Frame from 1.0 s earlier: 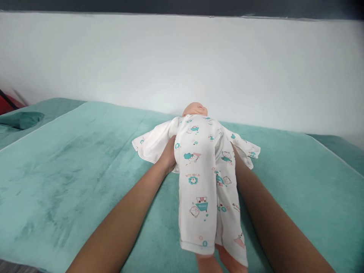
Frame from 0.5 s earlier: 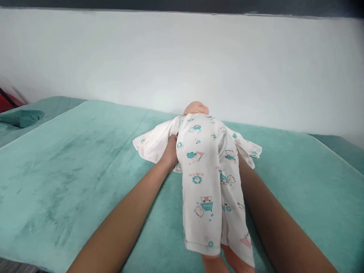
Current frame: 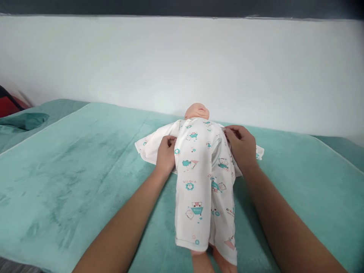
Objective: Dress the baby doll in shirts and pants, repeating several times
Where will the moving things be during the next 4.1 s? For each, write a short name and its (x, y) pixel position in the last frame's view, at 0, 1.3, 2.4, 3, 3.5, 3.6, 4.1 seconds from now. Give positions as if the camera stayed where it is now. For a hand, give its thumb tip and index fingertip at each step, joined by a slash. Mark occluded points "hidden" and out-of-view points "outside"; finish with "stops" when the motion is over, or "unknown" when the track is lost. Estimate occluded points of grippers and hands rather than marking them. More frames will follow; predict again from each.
white printed baby pants: (205, 184) (203, 182) (211, 194) (212, 200) (219, 216) (216, 216) (204, 209)
left hand: (180, 141)/(178, 140) (179, 151)/(177, 147) (192, 267)/(191, 238) (192, 271)/(183, 267) outside/(188, 259) outside/(187, 267) (174, 174)/(178, 167)
right hand: (227, 131)/(225, 130) (201, 116)/(202, 120) (207, 244)/(205, 256) (243, 267)/(236, 245) outside outside (225, 185)/(221, 183)

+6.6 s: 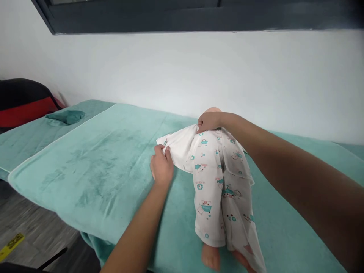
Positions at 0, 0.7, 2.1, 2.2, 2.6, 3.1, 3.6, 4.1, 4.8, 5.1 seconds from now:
white printed baby shirt: (205, 143) (209, 146) (218, 142) (218, 142) (220, 138) (221, 140) (220, 139) (220, 141) stops
left hand: (167, 148)/(164, 148) (180, 154)/(179, 149) (214, 121)/(215, 123) (215, 118)/(215, 120) (218, 117)/(219, 117) (221, 116)/(220, 119) (223, 117)/(219, 120) (216, 123)/(219, 119) (216, 119)/(216, 117) (215, 118)/(216, 120)
right hand: (198, 133)/(202, 131) (194, 133)/(183, 129) (218, 124)/(222, 126) (219, 124)/(221, 126) (223, 121)/(222, 122) (223, 121)/(221, 121) (222, 121)/(219, 122) (219, 125)/(221, 120) stops

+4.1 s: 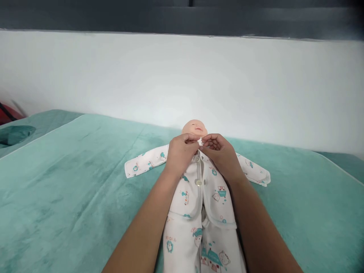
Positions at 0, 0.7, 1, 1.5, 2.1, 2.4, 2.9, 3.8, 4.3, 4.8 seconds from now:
left hand: (197, 147)/(201, 141) (196, 142)/(196, 139) (196, 140)/(196, 142) (200, 147)/(201, 141) (200, 143)/(199, 142) (201, 142)/(201, 142) (201, 143)/(199, 143) (203, 147)/(198, 141) (195, 144)/(198, 137) (190, 144)/(198, 143)
right hand: (200, 148)/(204, 141) (202, 148)/(203, 141) (202, 148)/(203, 142) (199, 142)/(201, 141) (203, 147)/(205, 140) (204, 147)/(205, 140) (202, 150)/(201, 142) (202, 156)/(202, 145) (203, 149)/(203, 140) (210, 146)/(204, 143)

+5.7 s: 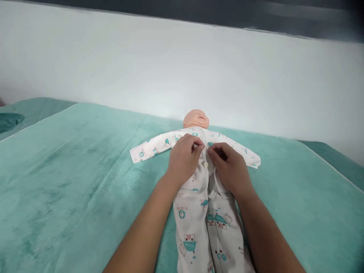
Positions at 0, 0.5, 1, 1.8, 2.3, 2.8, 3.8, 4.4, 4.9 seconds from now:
white printed baby shirt: (204, 154) (208, 154) (206, 155) (206, 156) (205, 156) (205, 156) (206, 157) (212, 155) (213, 155)
left hand: (200, 146)/(202, 149) (206, 144)/(206, 147) (203, 147)/(204, 148) (208, 148)/(205, 148) (207, 151)/(206, 145) (204, 152)/(207, 144) (207, 168)/(208, 170) (224, 160)/(217, 164) (225, 156)/(219, 160)
right hand: (211, 151)/(209, 153) (215, 146)/(214, 145) (208, 149)/(207, 150) (207, 153)/(207, 148) (205, 154)/(204, 151) (210, 153)/(208, 146) (216, 167)/(225, 177) (225, 158)/(223, 159) (223, 156)/(223, 159)

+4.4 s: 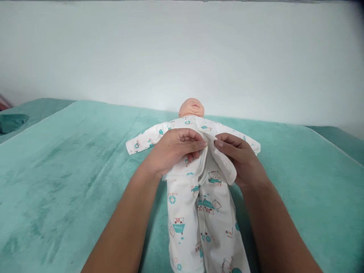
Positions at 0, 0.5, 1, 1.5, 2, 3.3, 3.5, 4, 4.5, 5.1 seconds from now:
left hand: (210, 145)/(204, 149) (212, 141)/(207, 146) (211, 142)/(206, 145) (209, 147)/(206, 145) (204, 148)/(200, 143) (187, 137)/(201, 141) (186, 135)/(199, 132) (170, 162)/(178, 165) (161, 267)/(170, 243) outside
right hand: (213, 143)/(212, 145) (211, 142)/(213, 146) (212, 140)/(209, 146) (204, 154)/(207, 146) (204, 154)/(206, 145) (212, 139)/(204, 148) (215, 136)/(208, 149) (202, 153)/(200, 166) (221, 239)/(212, 227) outside

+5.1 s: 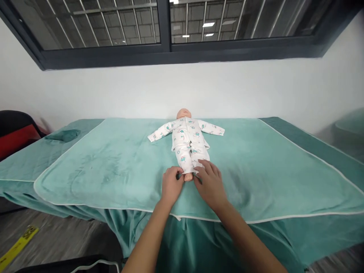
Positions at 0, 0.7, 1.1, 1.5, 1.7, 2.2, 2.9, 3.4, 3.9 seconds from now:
left hand: (183, 175)/(184, 175) (187, 178)/(184, 169) (183, 179)/(184, 170) (187, 181)/(186, 166) (185, 180)/(184, 164) (153, 136)/(151, 130) (170, 148)/(172, 142) (173, 151)/(174, 151) (178, 137)/(176, 134)
right hand: (198, 176)/(195, 171) (195, 177)/(192, 177) (210, 177)/(207, 171) (208, 176)/(207, 179) (215, 144)/(217, 140) (220, 129)/(218, 126) (201, 134)/(205, 142) (200, 138)/(205, 146) (200, 132)/(199, 137)

